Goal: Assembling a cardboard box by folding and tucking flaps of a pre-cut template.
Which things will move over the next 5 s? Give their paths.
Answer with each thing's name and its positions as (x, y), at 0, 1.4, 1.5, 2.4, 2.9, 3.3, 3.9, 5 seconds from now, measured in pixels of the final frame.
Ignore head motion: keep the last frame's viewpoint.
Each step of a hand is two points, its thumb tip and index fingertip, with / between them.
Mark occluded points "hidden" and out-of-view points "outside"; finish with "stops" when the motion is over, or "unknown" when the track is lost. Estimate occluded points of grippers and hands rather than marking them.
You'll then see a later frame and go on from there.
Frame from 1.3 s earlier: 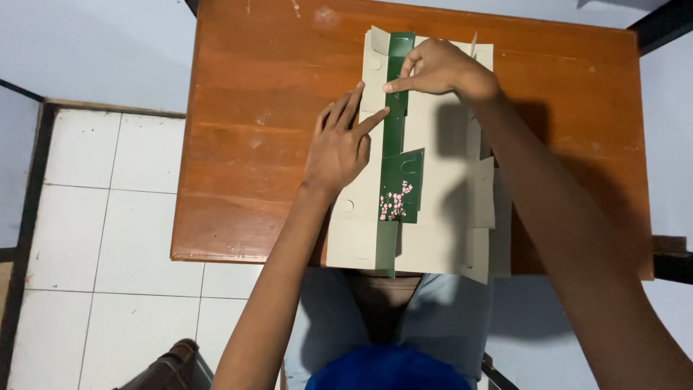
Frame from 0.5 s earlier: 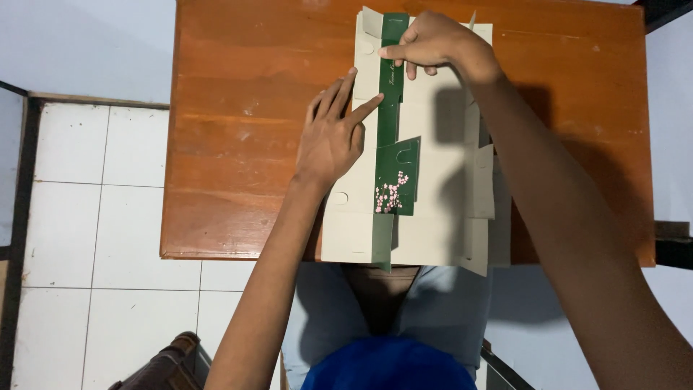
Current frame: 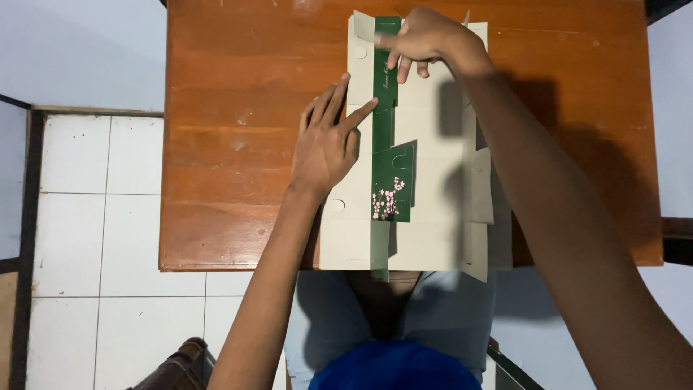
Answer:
green and cream cardboard box template: (427, 148) (430, 146) (430, 147) (449, 152) (445, 156) (438, 155) (447, 150) (454, 147)
left hand: (347, 127)/(375, 102) (350, 126)/(376, 100) (351, 126)/(372, 100) (404, 228)/(414, 205) (390, 287)/(367, 209) (394, 278)/(366, 203) (388, 182)/(385, 149) (496, 232)/(497, 207)
right hand: (371, 40)/(393, 72) (391, 40)/(396, 70) unknown

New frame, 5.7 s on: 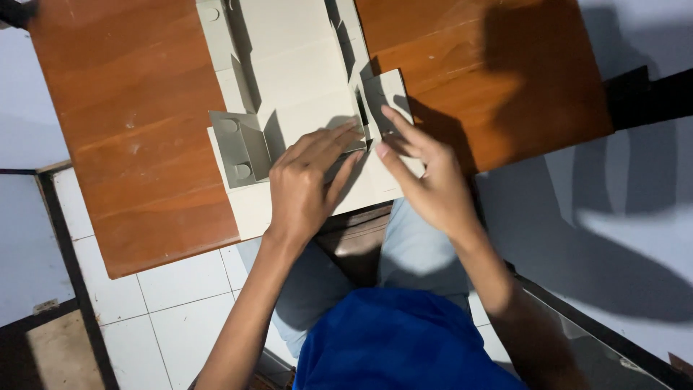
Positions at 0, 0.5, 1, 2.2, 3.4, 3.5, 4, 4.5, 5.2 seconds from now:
green and cream cardboard box template: (300, 74) (293, 75) (279, 94) (240, 115) (247, 91) (254, 88) (281, 94) (293, 104) (299, 96)
left hand: (363, 150)/(363, 133) (362, 151)/(355, 132) (332, 176)/(323, 153) (232, 176)/(247, 165) (246, 176)/(240, 176) (252, 172)/(241, 161) (273, 196)/(267, 206) (277, 201)/(270, 210) (263, 159)/(252, 130)
right hand: (379, 148)/(381, 106) (361, 170)/(361, 133) (355, 132)/(366, 125) (240, 182)/(231, 162) (266, 165)/(260, 143) (265, 154)/(267, 135) (370, 153)/(392, 168) (373, 158)/(407, 179) (340, 70)/(372, 87)

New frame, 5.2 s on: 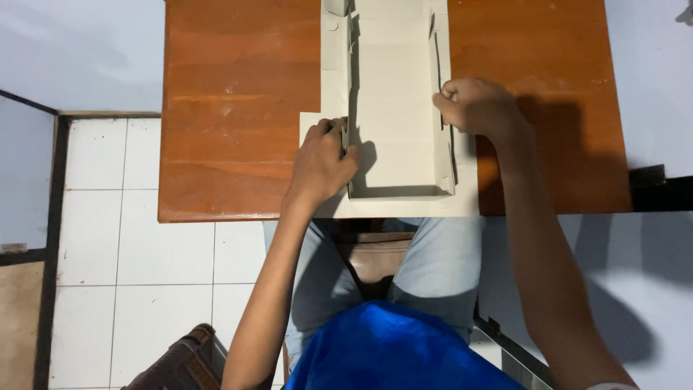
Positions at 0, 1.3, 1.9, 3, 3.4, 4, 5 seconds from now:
green and cream cardboard box template: (394, 108) (402, 125) (399, 124) (397, 123) (401, 127) (401, 133) (415, 171)
left hand: (354, 150)/(344, 124) (424, 158)/(416, 142) (435, 157)/(430, 149) (435, 158)/(427, 151) (437, 161)/(435, 147) (439, 164)/(434, 157) (428, 145)/(449, 115)
right hand: (432, 98)/(449, 120) (441, 131)/(455, 128) (443, 131)/(455, 130) (457, 141)/(447, 147) (459, 147)/(446, 141) (444, 172)/(444, 163) (452, 132)/(454, 142)

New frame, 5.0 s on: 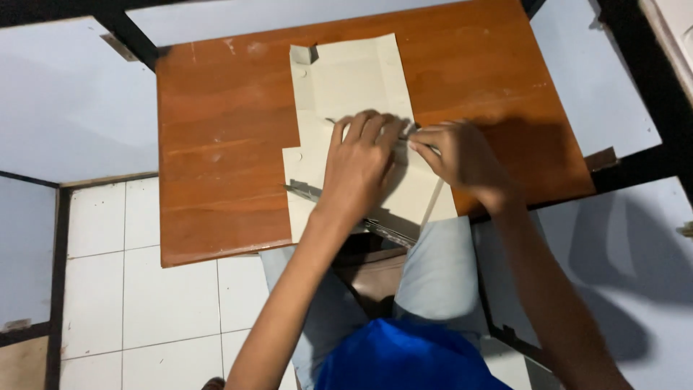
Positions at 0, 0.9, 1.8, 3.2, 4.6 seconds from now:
green and cream cardboard box template: (384, 182) (392, 199) (396, 201) (397, 156) (404, 159)
left hand: (390, 157)/(402, 129) (372, 152)/(382, 149) (375, 160)/(384, 157) (365, 185)/(368, 194) (369, 195)/(379, 192)
right hand: (410, 143)/(415, 152) (407, 158)/(406, 153) (400, 162)/(410, 159) (385, 166)/(395, 165) (391, 179)/(390, 181)

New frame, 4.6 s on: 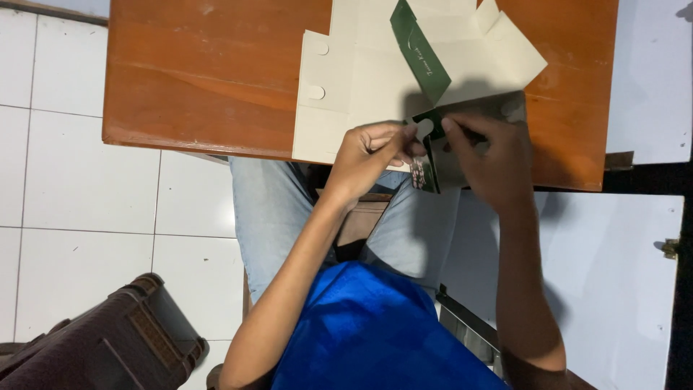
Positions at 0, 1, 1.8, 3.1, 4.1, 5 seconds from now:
green and cream cardboard box template: (474, 97) (504, 115) (490, 125) (459, 99) (455, 98) (495, 93)
left hand: (414, 129)/(423, 129) (465, 154)/(465, 150) (459, 160)/(427, 165) (431, 133)/(443, 130) (378, 148)/(371, 139) (435, 78)/(453, 7)
right hand: (449, 118)/(441, 120) (484, 141)/(478, 126) (450, 181)/(459, 143) (436, 155)/(445, 145) (426, 156)/(433, 155) (610, 53)/(602, 5)

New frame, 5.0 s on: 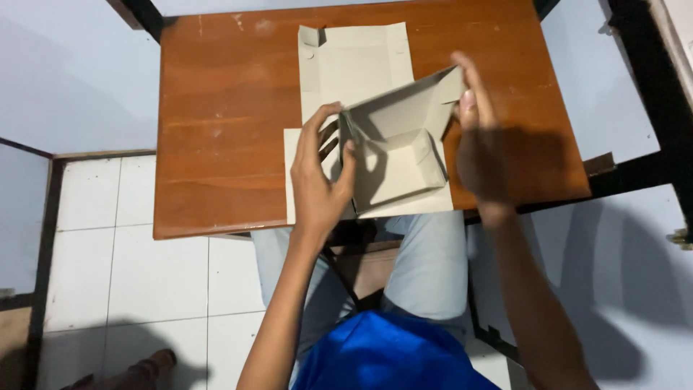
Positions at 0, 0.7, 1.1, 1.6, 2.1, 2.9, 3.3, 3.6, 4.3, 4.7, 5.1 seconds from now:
green and cream cardboard box template: (396, 146) (367, 146) (356, 157) (355, 149) (354, 151) (361, 148) (355, 152) (354, 150) (415, 160) (404, 169) (393, 162)
left hand: (349, 147)/(338, 105) (377, 163)/(361, 147) (402, 166)/(393, 145) (394, 158)/(393, 146) (401, 161)/(393, 144) (416, 190)/(414, 147) (412, 194)/(412, 151) (411, 198)/(410, 148) (386, 219)/(396, 202) (375, 195)/(350, 171) (368, 184)/(359, 173)
right hand: (462, 102)/(460, 69) (419, 145)/(439, 122) (405, 165)/(417, 150) (420, 158)/(416, 152) (419, 171)/(417, 152) (407, 196)/(420, 151) (411, 189)/(413, 150) (409, 194)/(418, 149) (468, 114)/(462, 98) (454, 124)/(456, 100) (387, 183)/(391, 167)

